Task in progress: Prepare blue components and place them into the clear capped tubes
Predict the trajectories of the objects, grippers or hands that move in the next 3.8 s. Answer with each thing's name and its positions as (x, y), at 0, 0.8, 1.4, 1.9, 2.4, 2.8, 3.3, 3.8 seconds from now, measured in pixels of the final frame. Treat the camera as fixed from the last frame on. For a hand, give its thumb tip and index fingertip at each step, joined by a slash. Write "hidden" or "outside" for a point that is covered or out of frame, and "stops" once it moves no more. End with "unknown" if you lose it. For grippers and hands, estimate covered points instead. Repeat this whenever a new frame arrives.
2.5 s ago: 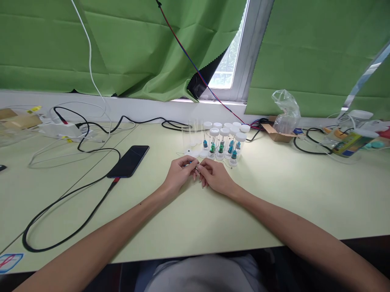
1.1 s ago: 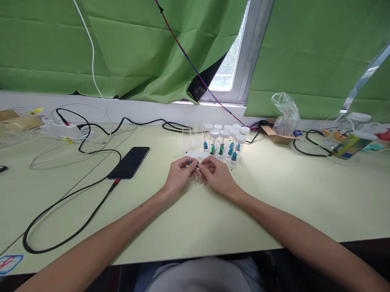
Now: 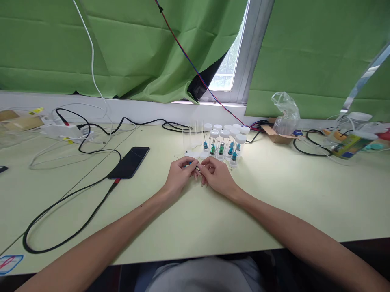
right hand: (198, 165)/(201, 168) (198, 164)/(202, 174) stops

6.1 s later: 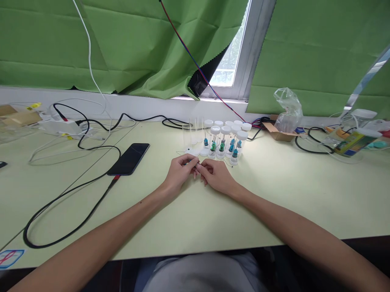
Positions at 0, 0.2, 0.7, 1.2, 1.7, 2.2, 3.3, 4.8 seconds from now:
right hand: (197, 166)/(200, 175) (198, 166)/(200, 175) (199, 162)/(202, 174) (200, 161)/(204, 173) (202, 159)/(204, 173) (199, 161)/(201, 164) (200, 162)/(203, 170) (198, 165)/(200, 163)

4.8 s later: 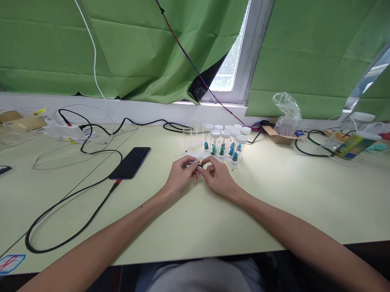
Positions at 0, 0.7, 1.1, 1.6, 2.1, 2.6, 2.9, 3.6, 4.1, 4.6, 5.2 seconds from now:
right hand: (199, 168)/(201, 167) (199, 169)/(201, 168) (201, 164)/(206, 178) (200, 169)/(201, 169) (200, 165)/(203, 176) (200, 167)/(201, 173) (201, 165)/(205, 178) (200, 165)/(203, 175) (200, 164)/(204, 178) (201, 166)/(205, 179) (200, 165)/(202, 176)

